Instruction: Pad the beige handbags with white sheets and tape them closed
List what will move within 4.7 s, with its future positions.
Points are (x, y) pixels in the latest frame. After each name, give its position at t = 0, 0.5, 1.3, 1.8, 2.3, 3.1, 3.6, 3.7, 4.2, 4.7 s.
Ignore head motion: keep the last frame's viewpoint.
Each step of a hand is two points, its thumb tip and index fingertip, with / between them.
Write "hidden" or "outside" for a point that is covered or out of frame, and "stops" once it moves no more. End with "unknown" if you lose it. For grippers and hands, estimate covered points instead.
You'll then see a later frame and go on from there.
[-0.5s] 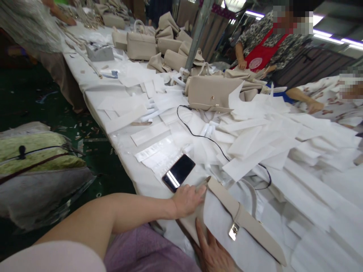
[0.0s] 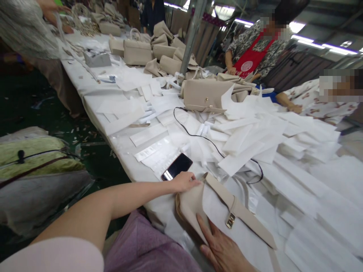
beige handbag with gold clasp: (228, 221) (228, 221) (234, 234) (238, 237) (234, 233) (239, 240) (236, 237) (236, 239) (233, 232) (230, 229)
left hand: (201, 180)/(195, 180) (203, 195)/(190, 191) (218, 270)/(205, 253) outside/(251, 258) outside/(240, 250) (214, 264)/(238, 254) outside/(240, 257) outside/(245, 263) (215, 265)/(245, 263) (213, 255)/(242, 259)
right hand: (205, 245)/(197, 215) (203, 244)/(196, 217) (203, 249)/(198, 231) (208, 255)/(199, 229) (205, 254)/(202, 230) (258, 271)/(253, 243) (242, 267)/(245, 238) (241, 266)/(245, 239) (239, 263)/(244, 237) (242, 262)/(242, 237)

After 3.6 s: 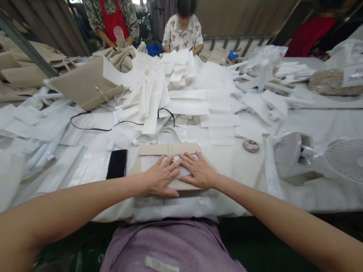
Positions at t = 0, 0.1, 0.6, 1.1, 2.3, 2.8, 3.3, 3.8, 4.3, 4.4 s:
left hand: (178, 196)/(180, 174) (175, 197)/(183, 174) (173, 194)/(184, 174) (172, 190)/(184, 173) (174, 194)/(186, 179) (174, 194)/(187, 179) (175, 193)/(186, 177) (174, 194)/(185, 173) stops

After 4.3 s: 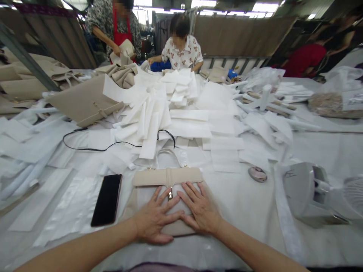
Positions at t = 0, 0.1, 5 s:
beige handbag with gold clasp: (169, 199) (171, 199) (168, 177)
left hand: (170, 238)/(184, 213) (171, 241)/(185, 215) (61, 188)/(61, 177)

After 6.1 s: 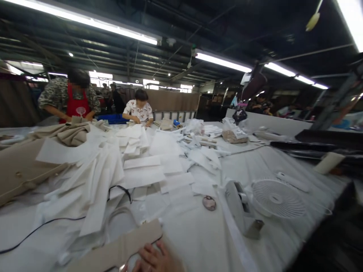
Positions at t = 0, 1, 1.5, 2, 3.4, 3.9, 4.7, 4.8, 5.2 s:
beige handbag with gold clasp: (125, 255) hidden hidden outside (132, 270) (129, 265) (123, 271) (122, 269) (127, 268)
white foam-wrapped roll: hidden hidden hidden (197, 212) hidden outside outside stops

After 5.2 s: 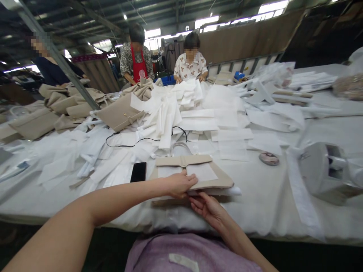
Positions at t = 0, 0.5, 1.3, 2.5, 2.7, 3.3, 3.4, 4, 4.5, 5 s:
white foam-wrapped roll: (207, 193) (230, 192) hidden hidden hidden hidden hidden hidden hidden hidden
translucent white tape strip: hidden hidden hidden hidden hidden (194, 144) (194, 144) (193, 144) (190, 137) (198, 160)
left hand: (187, 195)/(196, 184) (187, 197)/(200, 182) (180, 195)/(193, 182) (203, 195)/(205, 174) (203, 198)/(208, 179) (203, 197)/(205, 178) (203, 197)/(205, 178) (203, 195)/(204, 177) (202, 193)/(205, 177) (202, 194)/(205, 180)
right hand: (195, 190)/(195, 191) (194, 190)/(191, 192) (210, 193)/(195, 179) (213, 192)/(197, 180) (212, 190)/(197, 179) (206, 155)/(204, 157) (203, 146)/(204, 145) (191, 145)/(193, 147) (189, 132)/(190, 134) (205, 171)/(197, 171)

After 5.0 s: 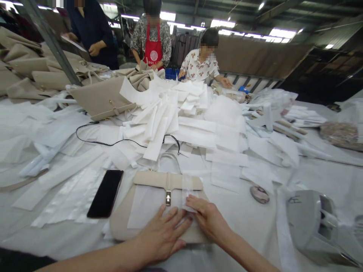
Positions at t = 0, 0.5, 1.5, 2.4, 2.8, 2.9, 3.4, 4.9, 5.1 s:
beige handbag with gold clasp: (167, 206) (167, 209) (168, 212) (166, 213) (164, 219) (163, 221) (163, 221) (166, 217) (165, 215)
translucent white tape strip: (188, 193) (191, 198) (193, 203) (192, 202) (191, 212) (192, 214) (197, 255) (195, 236) (194, 233)
left hand: (184, 241)/(191, 220) (187, 249)/(189, 227) (187, 251)/(198, 222) (187, 247)/(198, 229) (186, 253)/(195, 235) (186, 254)/(195, 236) (186, 254)/(196, 236) (184, 250)/(197, 233) (183, 252)/(197, 241)
right hand: (193, 207)/(183, 205) (196, 219)/(185, 213) (200, 242)/(188, 236) (193, 177)/(194, 177) outside outside outside outside outside/(198, 271)

